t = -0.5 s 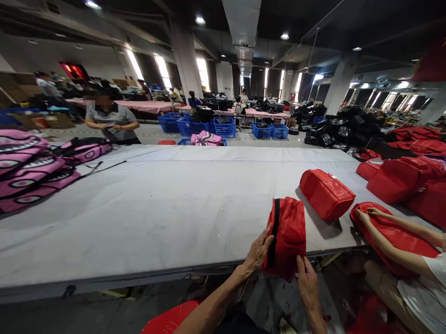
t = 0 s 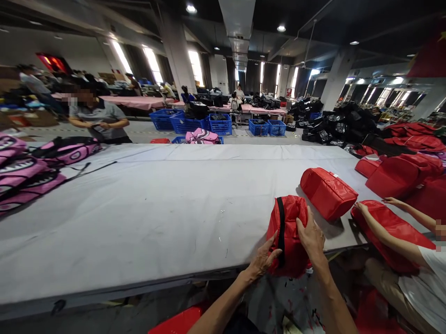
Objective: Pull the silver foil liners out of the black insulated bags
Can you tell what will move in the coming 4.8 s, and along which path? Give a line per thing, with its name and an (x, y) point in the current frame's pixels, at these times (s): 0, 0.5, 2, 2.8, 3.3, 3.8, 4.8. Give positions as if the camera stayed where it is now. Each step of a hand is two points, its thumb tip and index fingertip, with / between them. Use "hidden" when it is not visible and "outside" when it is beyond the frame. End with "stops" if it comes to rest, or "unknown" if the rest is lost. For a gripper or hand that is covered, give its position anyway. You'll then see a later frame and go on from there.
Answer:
pink backpack with red lining: (288, 236) (288, 234) (297, 260) outside outside outside outside
right hand: (299, 218)/(309, 207) (301, 221)/(312, 211) (310, 282)/(316, 255) outside outside outside outside

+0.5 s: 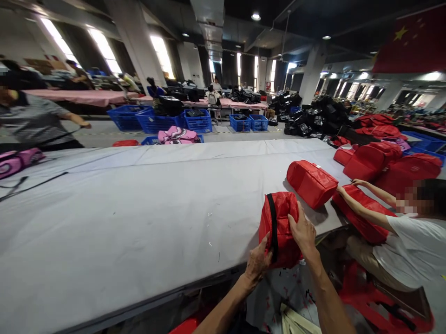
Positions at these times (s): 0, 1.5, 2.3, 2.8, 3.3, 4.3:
pink backpack with red lining: (280, 229) (291, 252) outside outside outside outside
right hand: (292, 215)/(300, 203) (305, 271)/(308, 245) outside outside outside outside

